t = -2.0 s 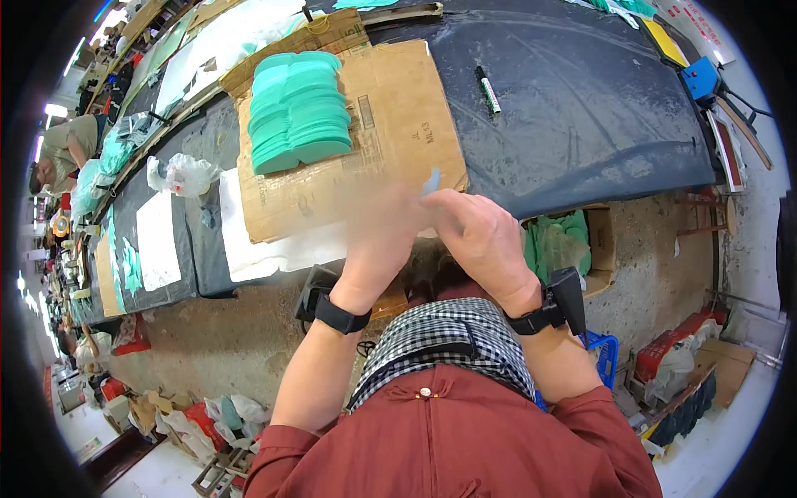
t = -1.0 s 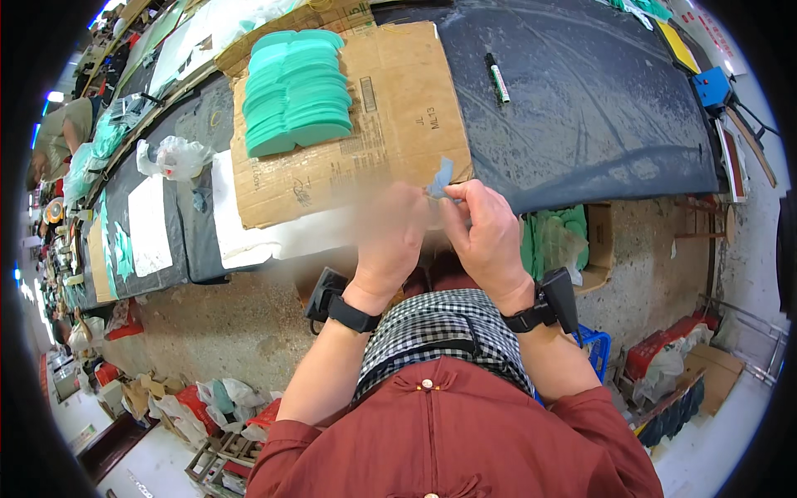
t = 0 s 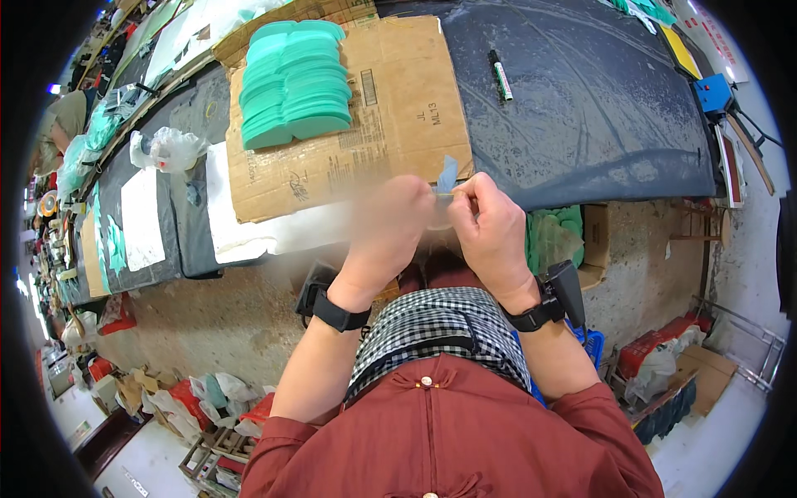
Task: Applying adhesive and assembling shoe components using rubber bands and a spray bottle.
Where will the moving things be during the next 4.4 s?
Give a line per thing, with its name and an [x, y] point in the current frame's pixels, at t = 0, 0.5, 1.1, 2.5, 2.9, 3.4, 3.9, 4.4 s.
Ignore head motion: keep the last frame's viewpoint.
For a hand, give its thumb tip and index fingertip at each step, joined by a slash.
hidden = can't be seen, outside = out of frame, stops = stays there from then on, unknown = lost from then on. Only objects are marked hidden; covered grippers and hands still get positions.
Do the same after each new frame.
translucent plastic bottle with blue-grey mesh over its mouth: [440, 212] [447, 214] [444, 214] [442, 211] [442, 210] [433, 217] [429, 223] [420, 226]
yellow rubber band: [445, 193] [454, 203] [450, 206] hidden hidden hidden hidden [432, 223]
left hand: [431, 201]/[424, 200] [435, 212]/[428, 210] [428, 221]/[443, 207] [457, 237]/[430, 203] [445, 232]/[435, 207] [457, 238]/[426, 196] [461, 244]/[434, 204] [452, 251]/[418, 197]
right hand: [458, 198]/[466, 202] [464, 204]/[463, 209] [457, 210]/[457, 210] [448, 219]/[450, 208] [452, 221]/[451, 209] [452, 217]/[448, 204] [444, 209]/[449, 204] [434, 236]/[427, 214]

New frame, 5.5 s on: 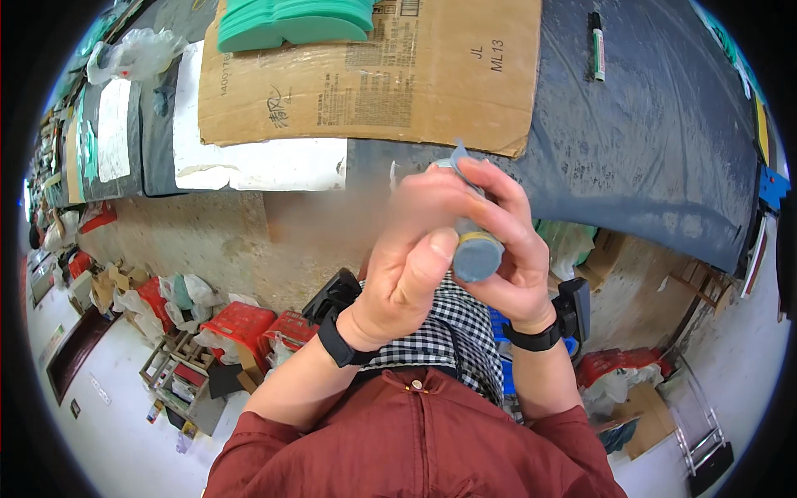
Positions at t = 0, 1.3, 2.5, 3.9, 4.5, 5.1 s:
translucent plastic bottle with blue-grey mesh over its mouth: [474, 247] [452, 253] [535, 232] [503, 253] [493, 255] [474, 229]
yellow rubber band: [478, 235] [465, 247] [540, 239] [500, 260] [488, 259] hidden
left hand: [444, 245]/[469, 208] [450, 299]/[438, 233] [517, 207]/[507, 207] [490, 227]/[477, 225] [476, 242]/[469, 234] [443, 210]/[444, 210]
right hand: [451, 270]/[458, 202] [472, 274]/[457, 228] [519, 263]/[552, 193] [517, 252]/[511, 227] [520, 252]/[510, 217] [490, 261]/[497, 177]

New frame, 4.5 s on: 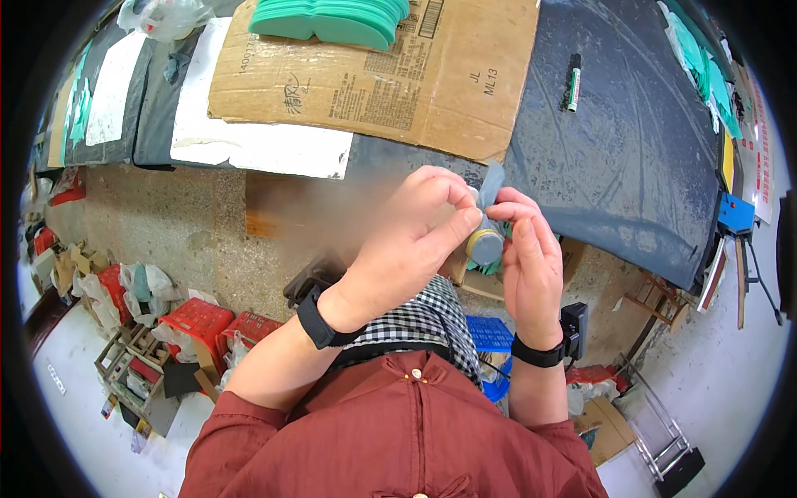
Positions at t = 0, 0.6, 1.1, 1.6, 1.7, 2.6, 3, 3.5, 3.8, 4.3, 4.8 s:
translucent plastic bottle with blue-grey mesh over its mouth: [484, 232] [471, 210] [459, 211] [455, 200] [454, 191] hidden hidden [434, 145] [314, 238] [344, 380] [475, 432]
left hand: [474, 217]/[467, 214] [448, 192]/[448, 194] [480, 235]/[473, 203] [486, 205]/[470, 188] [486, 198]/[470, 182] [540, 173]/[525, 155] [542, 170]/[524, 153] [480, 178]/[458, 149] [261, 180]/[279, 138] [319, 413]/[334, 337] [464, 438]/[480, 424]
right hand: [506, 229]/[497, 205] [482, 236]/[491, 172] [452, 234]/[460, 192] [457, 226]/[479, 172] [449, 221]/[478, 168] [457, 181]/[465, 147] [445, 227]/[441, 167] [394, 265]/[393, 206] [349, 297]/[356, 229] [417, 310]/[375, 324] [509, 383]/[504, 376]

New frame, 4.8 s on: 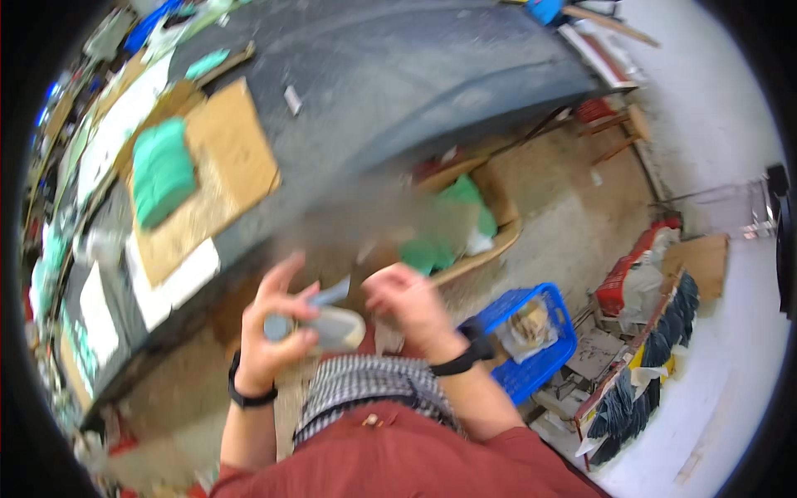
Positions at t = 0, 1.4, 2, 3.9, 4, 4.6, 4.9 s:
translucent plastic bottle with blue-grey mesh over its mouth: [319, 327] [467, 222] [550, 209] [545, 248] [539, 253] [508, 323] [451, 359]
small black thread snips: hidden hidden hidden hidden hidden [530, 205] [496, 232]
left hand: [312, 339]/[308, 314] [457, 215]/[454, 201] [543, 207]/[530, 200] [536, 258]/[522, 258] [527, 265]/[512, 264] [497, 335]/[488, 335] [434, 372]/[424, 372]
right hand: [378, 284]/[373, 284] [611, 224]/[608, 230] [608, 125]/[604, 125] [562, 88]/[557, 89] [564, 99]/[558, 100] [540, 201]/[530, 196] [507, 220]/[499, 218]

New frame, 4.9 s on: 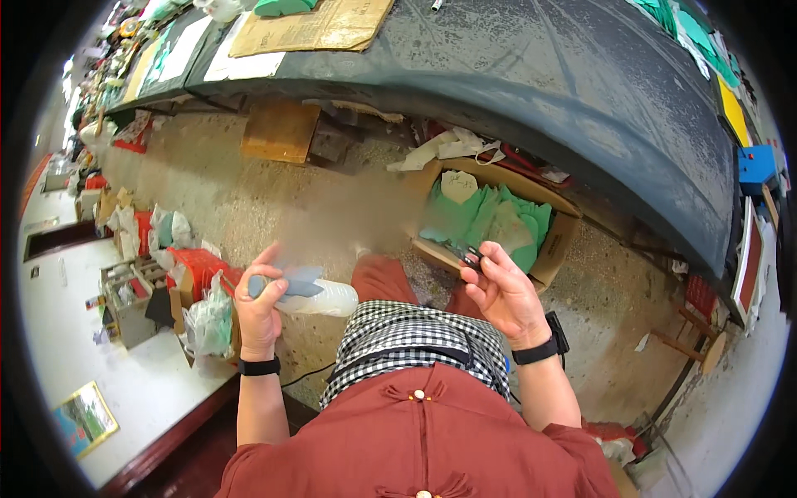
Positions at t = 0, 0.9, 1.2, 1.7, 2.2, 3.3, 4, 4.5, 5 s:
translucent plastic bottle with blue-grey mesh over its mouth: [306, 295] [227, 140] [274, 72] [312, 30] [313, 23] [309, 21] [310, 28] [310, 20] [310, 9]
small black thread snips: [467, 256] [284, 163] [322, 124] [345, 70] [338, 44] [330, 36] [330, 26] [326, 21] [323, 17]
left hand: [282, 285]/[277, 277] [227, 148]/[227, 137] [278, 81]/[288, 60] [311, 45]/[336, 20] [304, 41]/[303, 15] [339, 16]/[333, 15] [342, 22]/[337, 21] [345, 14]/[338, 13] [345, 3]/[339, 6]
right hand: [491, 260]/[486, 249] [291, 155]/[273, 172] [330, 119]/[317, 125] [351, 70]/[343, 73] [343, 41]/[337, 52] [335, 32]/[330, 43] [338, 21]/[328, 34] [335, 16]/[326, 27] [332, 12]/[325, 23]

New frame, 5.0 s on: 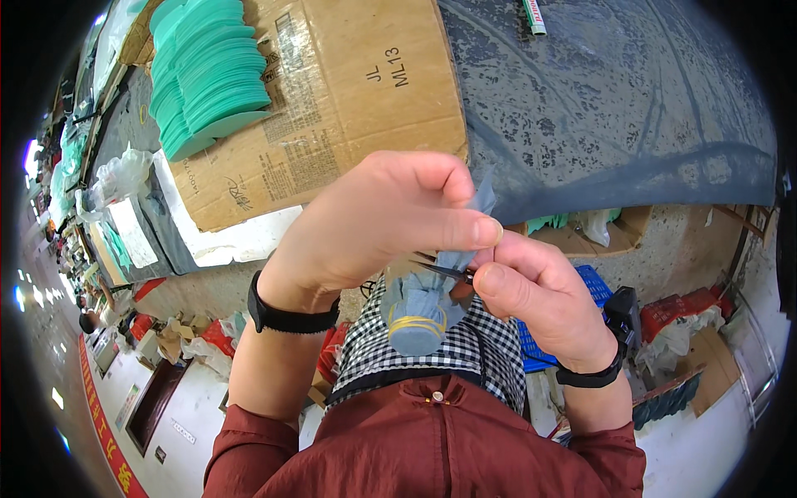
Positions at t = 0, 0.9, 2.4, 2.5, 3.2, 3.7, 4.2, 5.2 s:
translucent plastic bottle with blue-grey mesh over its mouth: [420, 295] [434, 276] [419, 302] stops
small black thread snips: [447, 270] [513, 272] [522, 227] [528, 259] [480, 294] [477, 288] [454, 290] [438, 293]
left hand: [493, 225]/[466, 220] [373, 320]/[403, 273] [422, 285]/[418, 236] [427, 279]/[422, 233] [426, 253]/[431, 232] [443, 244]/[442, 227] [458, 237]/[455, 229] [452, 244]/[456, 211]
right hand: [482, 272]/[475, 295] [489, 307]/[478, 257] [528, 250]/[501, 231] [537, 262]/[504, 254] [492, 310]/[481, 302] [500, 291]/[486, 307] [481, 289]/[467, 308] [463, 287]/[472, 308]

